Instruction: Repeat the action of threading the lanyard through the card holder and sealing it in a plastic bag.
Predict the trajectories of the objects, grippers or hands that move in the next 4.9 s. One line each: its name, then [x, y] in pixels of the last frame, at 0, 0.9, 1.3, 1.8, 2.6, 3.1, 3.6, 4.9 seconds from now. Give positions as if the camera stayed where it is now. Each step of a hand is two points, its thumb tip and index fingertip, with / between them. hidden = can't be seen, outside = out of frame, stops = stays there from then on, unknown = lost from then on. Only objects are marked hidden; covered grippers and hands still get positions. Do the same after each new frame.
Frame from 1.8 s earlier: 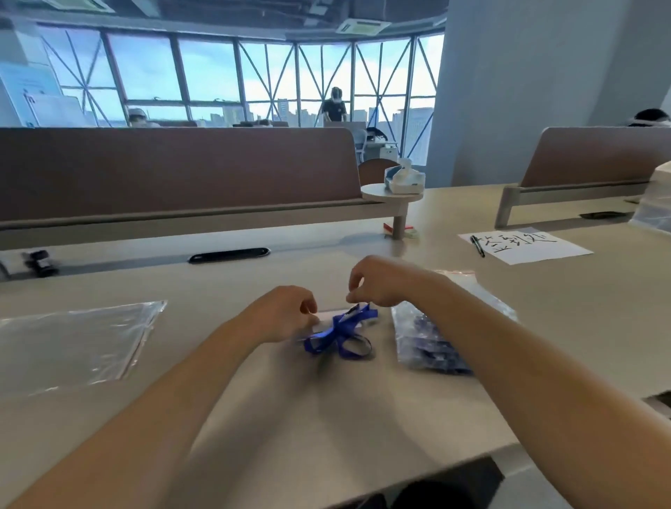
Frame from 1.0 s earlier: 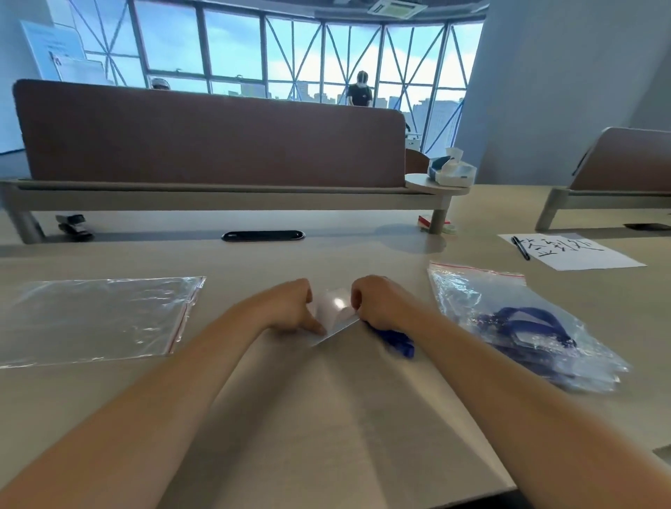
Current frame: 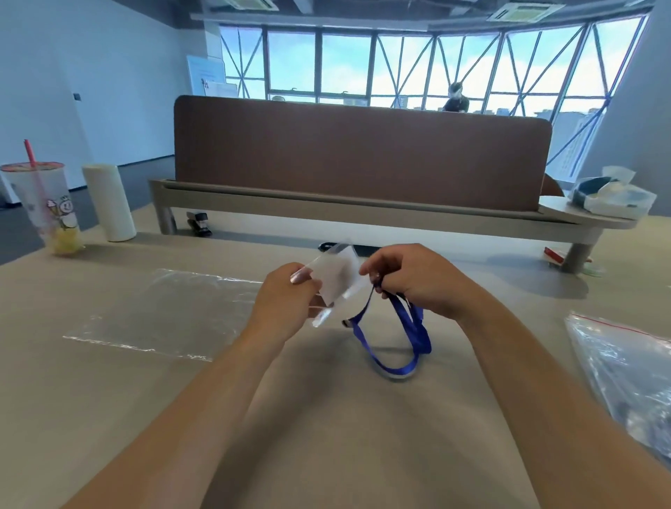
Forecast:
blue lanyard: [393, 334] [364, 352] [366, 357] [347, 360] [344, 361] [341, 347] [358, 329] [325, 298]
clear card holder: [335, 278] [356, 308] [354, 307] [321, 279] [324, 290] [314, 253] [346, 277] [344, 282]
left hand: [314, 281]/[321, 280] [332, 283]/[342, 285] [338, 285]/[343, 287] [302, 285]/[305, 281] [310, 283]/[315, 284] [288, 259]/[292, 259] [319, 266]/[324, 268] [321, 270]/[318, 270]
right hand: [386, 282]/[362, 274] [353, 267]/[352, 272] [341, 271]/[345, 275] [321, 300]/[324, 297] [320, 296]/[318, 291] [310, 281]/[321, 298] [359, 284]/[346, 280] [362, 288]/[353, 296]

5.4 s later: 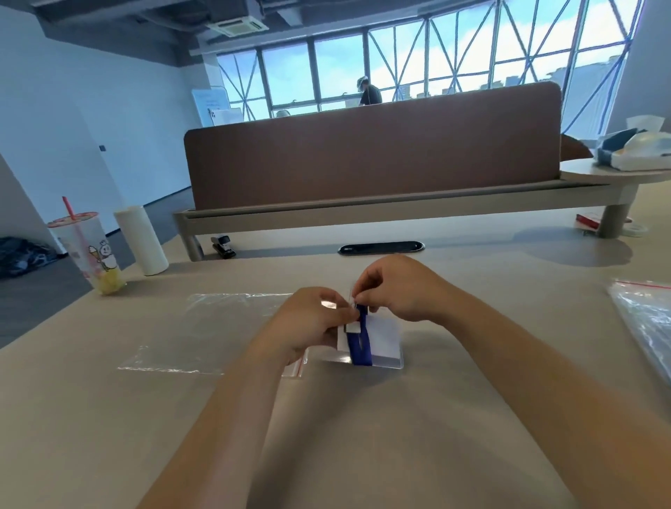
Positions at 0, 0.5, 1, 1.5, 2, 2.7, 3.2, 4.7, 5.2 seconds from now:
blue lanyard: [360, 340] [351, 320] [363, 319] [366, 320] [389, 320] [371, 313] [365, 313] [340, 317] [341, 339]
clear card holder: [371, 340] [354, 325] [360, 325] [384, 326] [406, 325] [390, 321] [384, 322] [348, 325] [336, 351]
clear zip bag: [217, 334] [217, 334] [217, 334] [222, 333] [276, 318] [267, 315] [272, 319] [287, 316] [281, 328]
left hand: [357, 311]/[351, 312] [338, 286]/[344, 298] [342, 293]/[336, 293] [297, 325]/[300, 341] [355, 341]/[334, 333] [334, 306]/[328, 314] [339, 297]/[341, 303] [329, 281]/[334, 288] [315, 312]/[317, 330]
right hand: [357, 293]/[350, 296] [349, 300]/[344, 298] [346, 302]/[354, 285] [355, 294]/[365, 291] [377, 293]/[387, 294] [367, 282]/[379, 284] [357, 283]/[370, 278] [382, 272]/[396, 276] [367, 295]/[359, 292]

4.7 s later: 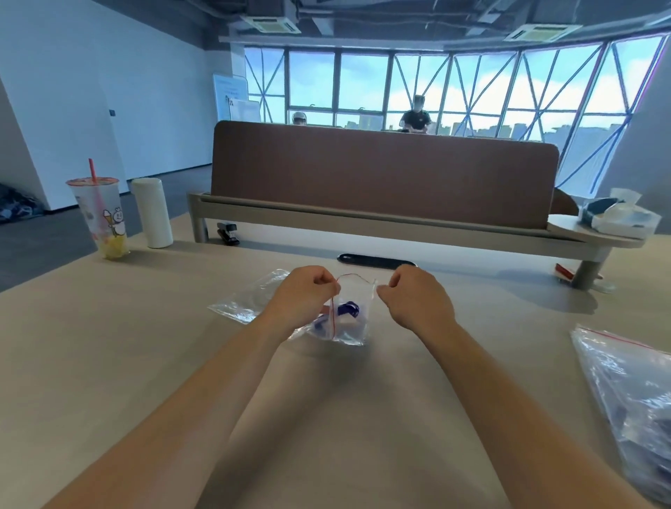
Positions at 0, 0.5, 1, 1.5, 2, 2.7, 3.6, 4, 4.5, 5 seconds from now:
blue lanyard: [338, 317] [336, 336] [332, 333] [318, 312] [318, 307] [327, 316] [330, 328] [328, 328] [322, 329] [317, 329]
clear card holder: [344, 325] [330, 346] [322, 340] [321, 314] [328, 307] hidden hidden hidden hidden hidden
clear zip bag: [294, 306] [287, 315] [286, 314] [318, 299] [329, 289] [333, 298] [340, 314] [340, 311] [332, 306] [332, 309]
left hand: [334, 283]/[337, 290] [318, 308]/[317, 324] [308, 342]/[300, 337] [272, 279]/[280, 290] [289, 257]/[292, 261] [306, 260]/[309, 262] [312, 274]/[310, 278] [310, 277]/[308, 274] [294, 269]/[297, 276] [320, 268]/[325, 275]
right hand: [382, 283]/[393, 289] [366, 301]/[358, 297] [367, 297]/[356, 302] [381, 266]/[368, 263] [391, 250]/[389, 257] [341, 261]/[340, 262] [322, 275]/[321, 277] [334, 279]/[330, 280] [351, 282]/[351, 288] [337, 274]/[335, 280]

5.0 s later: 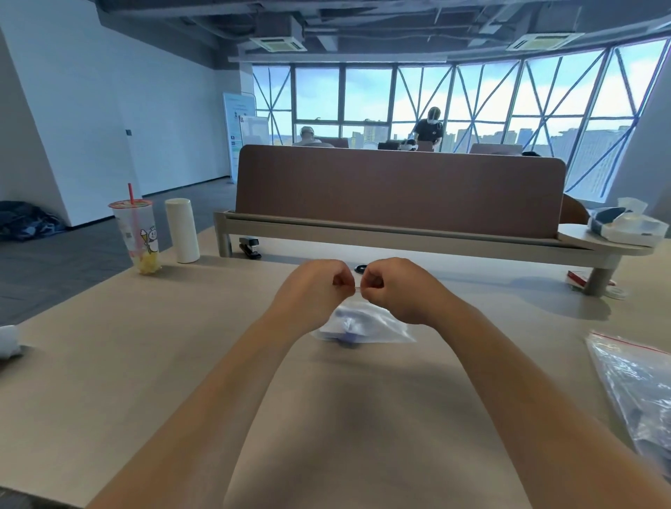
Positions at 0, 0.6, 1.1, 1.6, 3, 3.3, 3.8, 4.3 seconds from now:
blue lanyard: [347, 337] [347, 341] [343, 335] [344, 300] [610, 137] outside outside outside
clear card holder: hidden hidden hidden [354, 301] [629, 135] outside outside outside
clear zip bag: [362, 318] [369, 323] [356, 312] [357, 267] [613, 111] outside outside outside
left hand: [348, 281]/[352, 287] [364, 285]/[363, 286] [324, 283]/[326, 288] [310, 227]/[314, 231] [544, 85]/[544, 94] outside outside [637, 302]/[649, 298]
right hand: [363, 286]/[362, 292] [374, 289]/[375, 296] [392, 271]/[391, 279] [394, 224]/[389, 227] outside outside outside outside

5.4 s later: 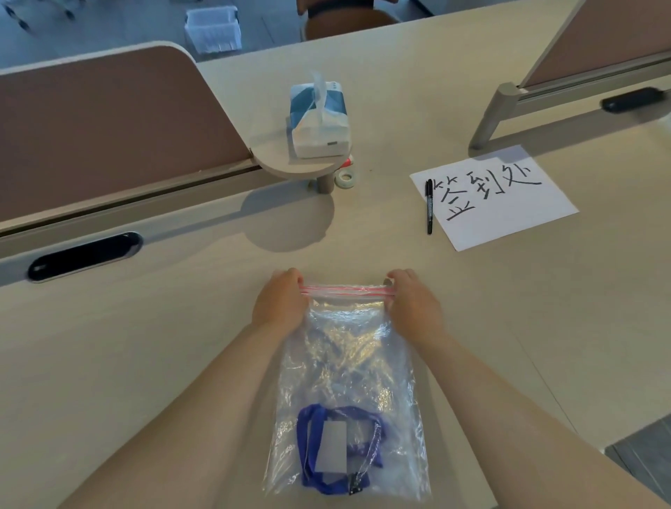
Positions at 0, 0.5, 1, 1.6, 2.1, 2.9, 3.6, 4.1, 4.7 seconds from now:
blue lanyard: [325, 453] [326, 453] [321, 477] [334, 456] outside outside outside outside [590, 338]
clear card holder: [332, 447] [333, 445] [329, 472] [346, 467] outside outside outside outside [591, 333]
clear zip bag: [347, 388] [348, 386] [348, 395] [377, 398] outside outside outside [651, 289] [569, 286]
stack of bagged lanyards: [352, 392] [353, 390] [353, 395] [386, 391] outside outside outside [643, 292] [565, 291]
left hand: [299, 295]/[302, 285] [294, 288]/[298, 289] [296, 287]/[294, 286] [320, 297]/[322, 295] outside outside outside [559, 224]/[566, 221] [480, 224]/[487, 221]
right hand: [395, 295]/[388, 283] [393, 291]/[392, 288] [402, 293]/[411, 294] [516, 342]/[520, 345] outside outside outside [653, 191]/[660, 192] [556, 203]/[554, 198]

